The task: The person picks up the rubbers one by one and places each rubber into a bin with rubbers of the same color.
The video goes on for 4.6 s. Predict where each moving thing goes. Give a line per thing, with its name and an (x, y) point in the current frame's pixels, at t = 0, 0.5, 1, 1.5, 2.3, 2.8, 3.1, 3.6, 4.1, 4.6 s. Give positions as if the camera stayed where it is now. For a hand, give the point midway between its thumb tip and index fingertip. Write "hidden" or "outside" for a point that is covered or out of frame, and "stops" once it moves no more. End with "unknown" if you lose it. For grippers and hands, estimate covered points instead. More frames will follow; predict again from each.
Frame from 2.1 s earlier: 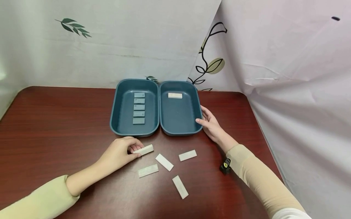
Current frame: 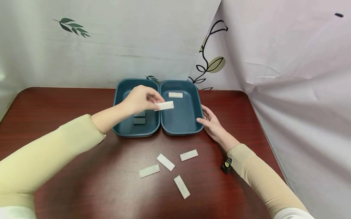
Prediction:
white rectangular eraser: (164, 106) (172, 98) (177, 95) (178, 95) (178, 101) stops
left hand: (158, 105) (167, 98) (171, 94) (173, 93) (174, 99) stops

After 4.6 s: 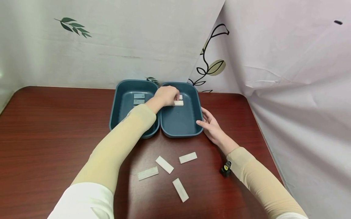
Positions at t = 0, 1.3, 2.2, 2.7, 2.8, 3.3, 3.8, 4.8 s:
left hand: (173, 102) (173, 100) (171, 98) (163, 106) (160, 109) (153, 129) (147, 146) (142, 171)

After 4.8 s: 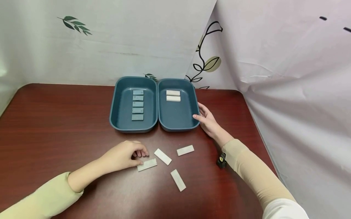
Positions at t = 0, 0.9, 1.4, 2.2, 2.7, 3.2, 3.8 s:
white rectangular eraser: (147, 164) (147, 164) (147, 165) (148, 166) (147, 165) (151, 155) (156, 133)
left hand: (142, 162) (143, 168) (143, 168) (143, 169) (143, 168) (147, 158) (153, 133)

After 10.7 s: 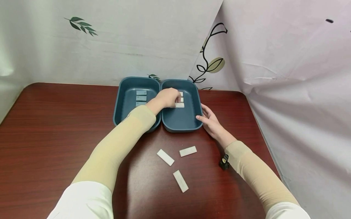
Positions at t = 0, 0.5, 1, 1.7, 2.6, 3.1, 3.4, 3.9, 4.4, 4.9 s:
left hand: (175, 103) (176, 101) (180, 107) (184, 131) (184, 167) (183, 178) (181, 181) (178, 182) stops

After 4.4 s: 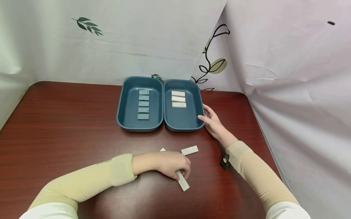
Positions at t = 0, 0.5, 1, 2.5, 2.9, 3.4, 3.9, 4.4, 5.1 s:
white rectangular eraser: (183, 181) (183, 180) (183, 175) (186, 139) (187, 129) (183, 120) (183, 114) stops
left hand: (179, 182) (178, 182) (179, 177) (183, 141) (183, 130) (181, 120) (179, 114) stops

